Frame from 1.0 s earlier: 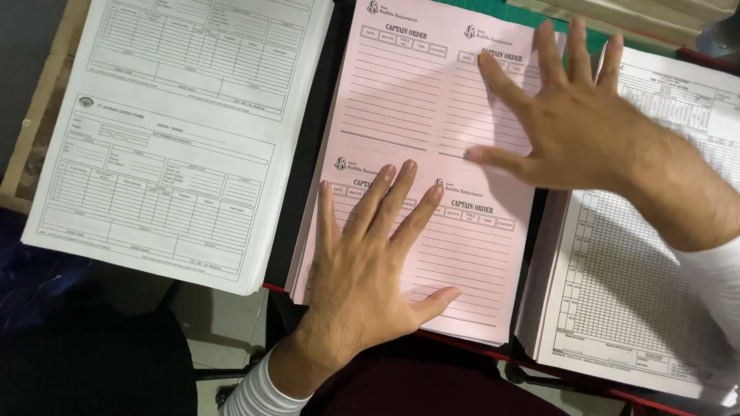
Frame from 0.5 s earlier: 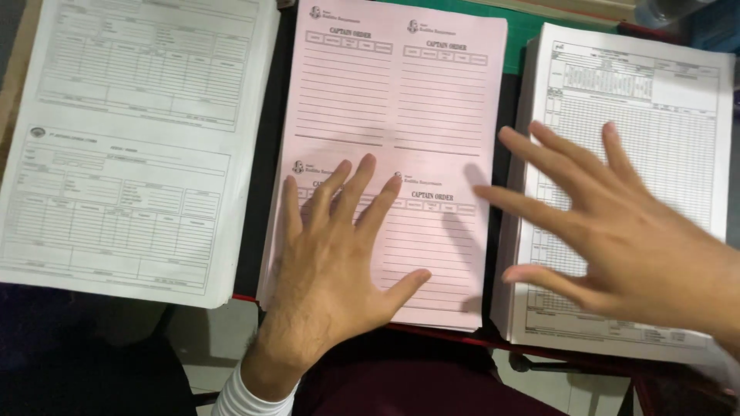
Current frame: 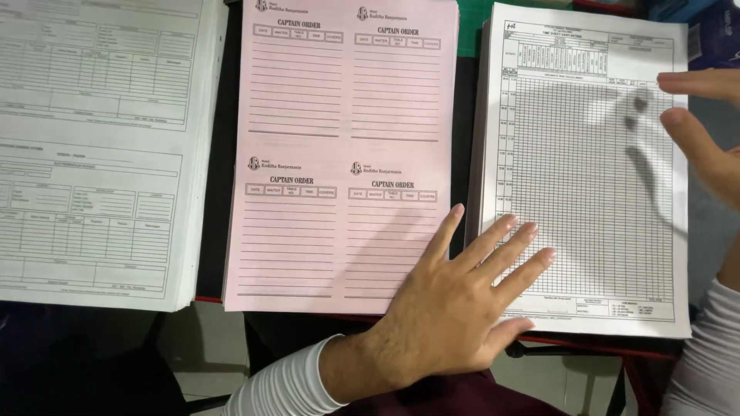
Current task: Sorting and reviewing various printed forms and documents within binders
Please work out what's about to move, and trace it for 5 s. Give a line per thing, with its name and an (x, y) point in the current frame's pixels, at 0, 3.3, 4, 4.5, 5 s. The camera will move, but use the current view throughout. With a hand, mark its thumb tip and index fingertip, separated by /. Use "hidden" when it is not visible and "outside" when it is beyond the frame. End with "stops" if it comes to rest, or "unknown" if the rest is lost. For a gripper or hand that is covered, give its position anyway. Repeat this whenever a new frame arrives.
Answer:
white sheet with dense grid: (586, 171) outside outside outside outside
left hand: (533, 332)/(550, 255) outside outside outside outside
right hand: (663, 108)/(665, 85) (336, 164)/(339, 121) outside outside outside

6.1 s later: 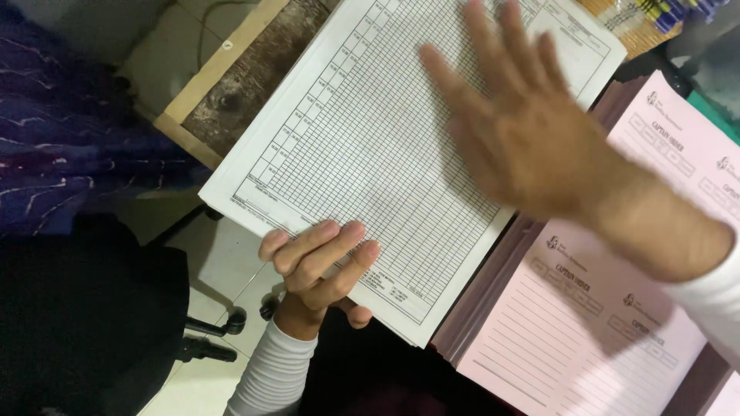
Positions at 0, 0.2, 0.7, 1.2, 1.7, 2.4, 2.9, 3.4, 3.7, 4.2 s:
white sheet with dense grid: (413, 141) (414, 142) (402, 142) (412, 135) (518, 162) stops
pale pink form with faded print: (732, 402) (732, 402) (732, 402) (732, 402) (732, 402) (732, 402) (661, 348) (616, 264) (633, 261) (627, 265)
left hand: (364, 317)/(377, 251) (367, 315)/(375, 250) (364, 320)/(375, 254) (374, 334)/(385, 265) outside/(603, 363) outside outside outside outside outside
right hand: (453, 125)/(424, 44) (388, 253)/(356, 172) (477, 63)/outside (442, 359)/(399, 262) outside outside outside outside outside outside

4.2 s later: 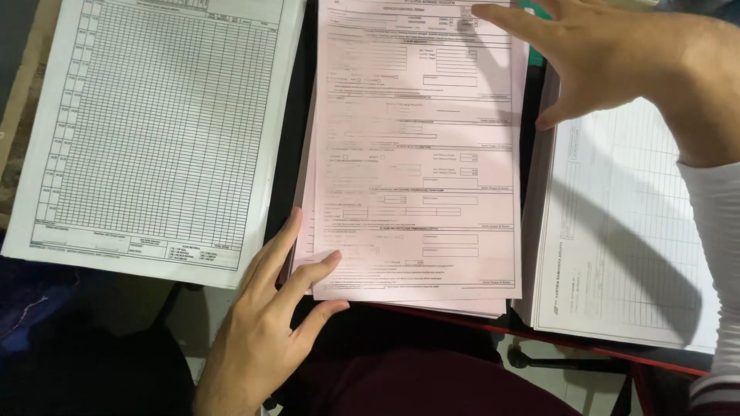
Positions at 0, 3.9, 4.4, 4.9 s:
pale pink form with faded print: (420, 141) (359, 160) stops
white form with faint table: (636, 191) (636, 191) (636, 191) (624, 177)
right hand: (544, 131)/(479, 6) (431, 285)/(395, 213) (672, 362)/(661, 287) (728, 330)/(707, 274)

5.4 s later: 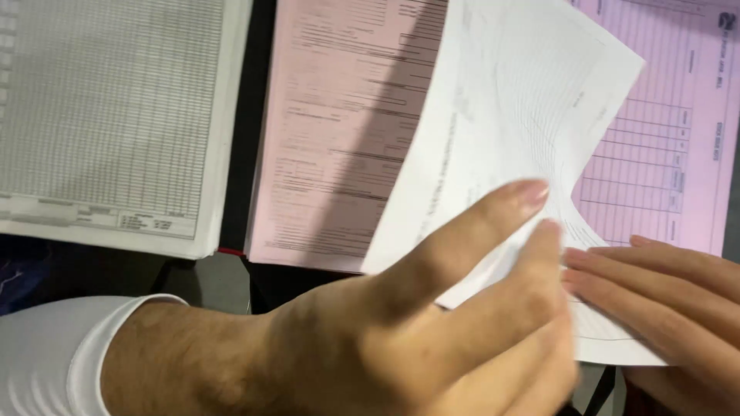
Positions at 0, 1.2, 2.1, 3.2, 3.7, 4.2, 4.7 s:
white form with faint table: (520, 173) (124, 102) stops
purple-pink stock issue note: (659, 139) (659, 139) (659, 139) (659, 139) (659, 139) (659, 139) (737, 167)
left hand: (556, 308)/(592, 249) outside unknown
right hand: (615, 330)/(573, 272) (59, 111)/(5, 74) (405, 280)/(377, 211) (560, 329)/(548, 255) (593, 392)/(603, 285) (597, 333)/(595, 279) (594, 327)/(596, 283)

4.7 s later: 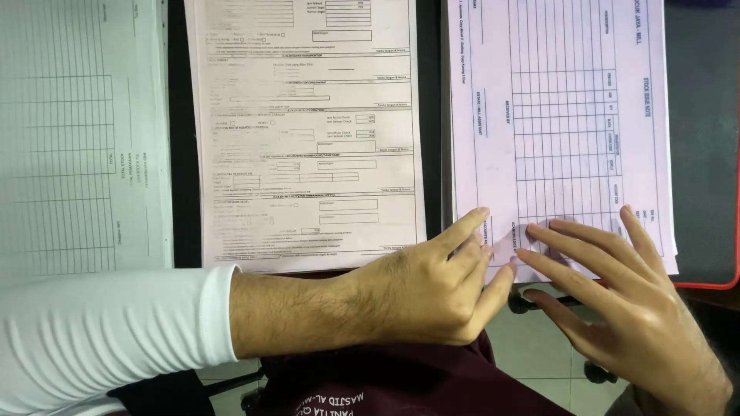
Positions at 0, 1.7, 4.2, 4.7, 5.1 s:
purple-pink stock issue note: (563, 121) (366, 123) (298, 138) (251, 159) (251, 159)
left hand: (498, 273)/(508, 261) (294, 10)/outside unknown
right hand: (535, 297)/(521, 254) (349, 308)/(337, 250) (343, 298)/(355, 249) (360, 325)/(344, 244) unknown

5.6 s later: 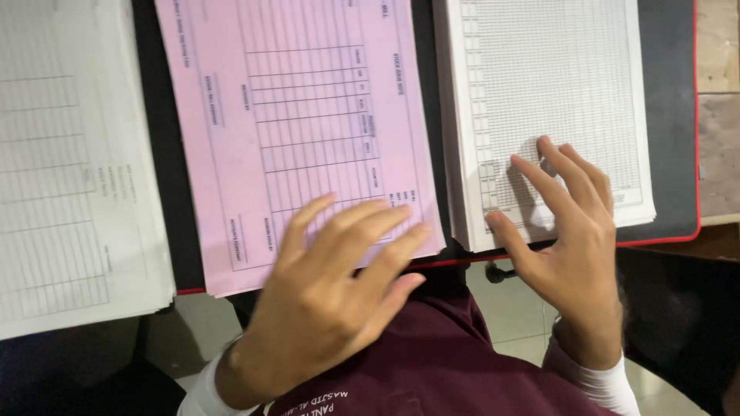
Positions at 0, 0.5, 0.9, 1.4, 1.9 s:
white sheet with dense grid: (549, 87) (549, 87) (540, 91) (490, 107) (226, 195)
left hand: (421, 273)/(419, 228) (484, 218)/(497, 195) (486, 184)/(484, 195) (442, 258)/(442, 271) (87, 374)/(94, 365)
right hand: (492, 212)/(515, 161) (513, 203)/(523, 159) (539, 226)/(549, 188) (518, 234)/(505, 240) (247, 315)/(223, 307)

